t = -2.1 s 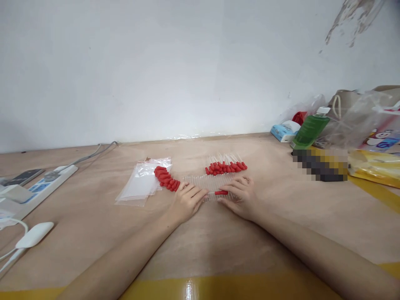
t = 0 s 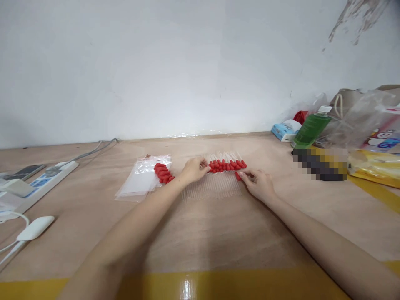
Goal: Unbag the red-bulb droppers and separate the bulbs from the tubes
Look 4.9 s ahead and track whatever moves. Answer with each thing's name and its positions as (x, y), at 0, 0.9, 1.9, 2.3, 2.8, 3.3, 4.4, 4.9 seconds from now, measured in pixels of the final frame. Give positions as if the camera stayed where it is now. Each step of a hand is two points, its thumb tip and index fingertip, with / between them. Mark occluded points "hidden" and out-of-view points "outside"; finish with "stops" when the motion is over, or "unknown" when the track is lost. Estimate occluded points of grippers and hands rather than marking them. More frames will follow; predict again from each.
red rubber bulb: (208, 167) (203, 169) (219, 185) (229, 190) (221, 201) (243, 179) (241, 173) hidden
clear glass dropper tube: hidden (213, 158) (207, 182) (213, 193) (207, 202) (195, 192) hidden hidden
left hand: (209, 169)/(207, 168) (201, 172)/(200, 163) (209, 198)/(209, 187) (208, 197)/(210, 196) (199, 203)/(202, 203) (188, 195)/(191, 195) (193, 204)/(188, 185) (185, 199)/(186, 188)
right hand: (241, 174)/(239, 175) (242, 173)/(242, 166) (223, 191)/(217, 189) (221, 194)/(220, 192) (225, 202)/(223, 200) (249, 182)/(243, 185) (240, 171)/(240, 172) (220, 163)/(219, 164)

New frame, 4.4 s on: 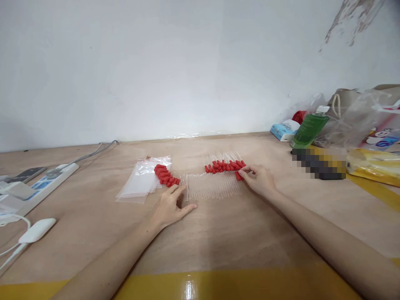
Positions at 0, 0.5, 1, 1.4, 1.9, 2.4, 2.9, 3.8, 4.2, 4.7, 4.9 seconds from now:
red rubber bulb: hidden (225, 163) (228, 160) (216, 193) (215, 198) (250, 166) (245, 173) hidden hidden hidden hidden
clear glass dropper tube: hidden (217, 157) (217, 154) (205, 193) (205, 199) (187, 176) (185, 181) hidden hidden hidden hidden
red rubber bulb: hidden hidden hidden hidden hidden hidden hidden (244, 164) (233, 160) (217, 195) (218, 201)
clear glass dropper tube: hidden hidden hidden hidden hidden hidden hidden (237, 157) (222, 150) (204, 195) (206, 201)
left hand: (194, 205)/(189, 186) (186, 200)/(186, 189) (187, 194)/(192, 184) (202, 195)/(206, 190) (201, 198)/(205, 196) (181, 188)/(188, 177) (184, 190)/(189, 188) (179, 189)/(182, 185) (183, 190)/(185, 180) (198, 198)/(201, 195) (194, 199)/(198, 199)
right hand: (240, 171)/(241, 173) (221, 163)/(219, 164) (233, 163)/(227, 160) (225, 194)/(219, 192) (220, 197)/(216, 197) (249, 169)/(246, 165) (246, 173)/(247, 174) (239, 161)/(240, 165) (237, 162)/(236, 163) (218, 197)/(215, 193) (222, 201)/(219, 200)

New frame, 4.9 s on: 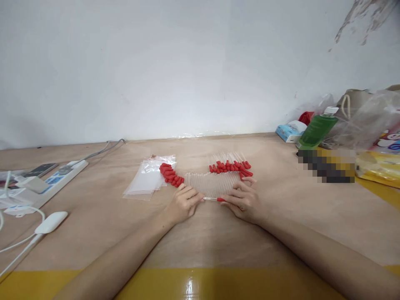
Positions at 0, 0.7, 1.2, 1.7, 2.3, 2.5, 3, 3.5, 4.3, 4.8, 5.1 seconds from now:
red rubber bulb: (221, 200) (253, 169) (249, 172) hidden hidden hidden hidden hidden hidden hidden hidden
clear glass dropper tube: (209, 199) (187, 178) (188, 182) hidden hidden hidden hidden hidden hidden hidden hidden
red rubber bulb: hidden hidden hidden (247, 164) (226, 185) (220, 194) (229, 189) (253, 162) (252, 170) hidden hidden
clear glass dropper tube: hidden hidden hidden (240, 157) (212, 185) (209, 194) (200, 187) (191, 177) hidden hidden hidden
red rubber bulb: hidden hidden hidden hidden hidden hidden hidden hidden hidden (246, 162) (250, 153)
clear glass dropper tube: hidden hidden hidden hidden hidden hidden hidden hidden hidden (239, 155) (247, 141)
left hand: (198, 197)/(202, 197) (184, 184)/(188, 180) (194, 195)/(191, 185) (188, 198)/(194, 186) (204, 192)/(209, 183) (206, 192)/(207, 191) (197, 189)/(196, 191) (187, 182)/(194, 174) (197, 191)/(198, 181) stops
right hand: (225, 200)/(222, 199) (255, 171)/(256, 170) (253, 171)/(252, 171) (244, 161)/(249, 164) (225, 187)/(223, 182) (222, 194)/(219, 193) (230, 188)/(229, 190) (256, 164)/(259, 161) (250, 164)/(252, 166) (240, 158)/(245, 162) (248, 149)/(250, 155)

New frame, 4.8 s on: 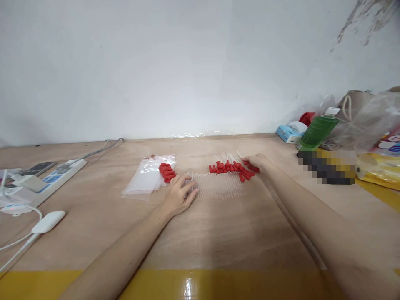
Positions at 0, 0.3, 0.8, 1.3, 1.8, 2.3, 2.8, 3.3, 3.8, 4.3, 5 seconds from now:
red rubber bulb: (246, 163) (251, 153) (223, 195) (221, 197) (252, 171) (251, 166) (250, 168) hidden hidden hidden hidden
clear glass dropper tube: (239, 156) (248, 142) (209, 195) (209, 198) (199, 178) (192, 178) hidden hidden hidden hidden hidden
red rubber bulb: hidden hidden hidden hidden hidden hidden hidden (239, 165) (236, 167) (221, 197) (245, 175)
clear glass dropper tube: hidden hidden hidden hidden hidden hidden hidden (234, 157) (225, 161) (209, 197) (198, 178)
left hand: (196, 190)/(197, 184) (196, 190)/(198, 182) (203, 196)/(205, 193) (203, 198)/(203, 197) (191, 185)/(192, 184) (193, 185)/(195, 183) (201, 199)/(200, 185) (195, 199)/(203, 187) (196, 189)/(199, 174) (204, 198)/(209, 196) (186, 186)/(192, 182)
right hand: (240, 159)/(245, 163) (249, 150)/(250, 156) (225, 196)/(223, 194) (229, 196)/(224, 197) (250, 174)/(246, 169) (251, 166)/(250, 167) (249, 164)/(249, 165) (237, 164)/(236, 166) (239, 168)/(234, 166) (222, 201)/(219, 195) (244, 179)/(242, 178)

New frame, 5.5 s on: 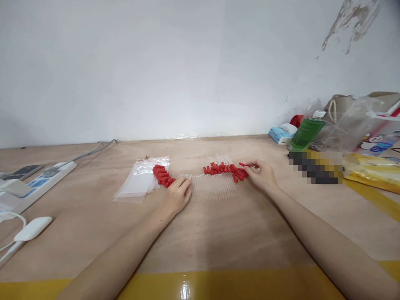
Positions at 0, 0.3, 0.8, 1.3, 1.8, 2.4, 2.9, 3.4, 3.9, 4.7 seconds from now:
red rubber bulb: hidden hidden (235, 167) (235, 158) (215, 195) (214, 199) (243, 173) (244, 162) (244, 168) hidden
clear glass dropper tube: hidden hidden hidden (227, 152) (202, 194) (204, 199) (193, 184) (192, 179) hidden hidden
left hand: (188, 185)/(193, 186) (199, 197)/(198, 184) (192, 199)/(198, 188) (191, 196)/(198, 185) (198, 196)/(203, 191) (199, 199)/(203, 198) (186, 189)/(191, 186) (192, 185)/(197, 183) (196, 202)/(200, 185) (196, 201)/(199, 187)
right hand: (247, 168)/(246, 166) (247, 173)/(245, 172) (236, 168)/(237, 168) (236, 156)/(236, 161) (223, 197)/(219, 196) (218, 199)/(217, 199) (241, 179)/(238, 175) (246, 162)/(247, 164) (244, 162)/(244, 163) (233, 161)/(237, 165)

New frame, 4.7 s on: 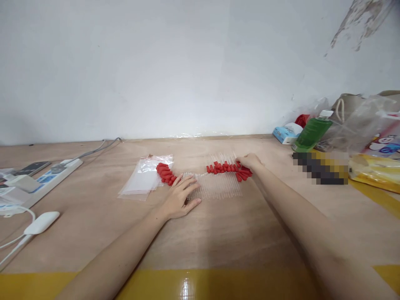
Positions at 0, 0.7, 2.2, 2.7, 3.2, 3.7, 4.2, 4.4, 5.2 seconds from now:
red rubber bulb: (239, 163) (224, 201) (246, 168) hidden hidden hidden hidden hidden hidden
clear glass dropper tube: (235, 156) (212, 200) hidden hidden hidden hidden hidden hidden hidden
red rubber bulb: hidden hidden hidden hidden (227, 165) (226, 180) (220, 196) (220, 198) (251, 164)
clear glass dropper tube: hidden hidden hidden hidden (222, 158) (214, 175) (208, 196) (209, 198) (197, 178)
left hand: (199, 200)/(202, 186) (205, 199)/(209, 196) (202, 194)/(201, 183) (202, 198)/(204, 187) (203, 200)/(205, 186) (203, 189)/(198, 170) (203, 196)/(206, 194) (204, 197)/(205, 196) (194, 183)/(199, 183)
right hand: (236, 160)/(241, 165) (221, 202)/(219, 199) (249, 166)/(251, 167) (239, 166)/(242, 166) (225, 163)/(227, 168) (233, 180)/(229, 179) (221, 197)/(219, 194) (223, 197)/(222, 198) (253, 166)/(254, 164)

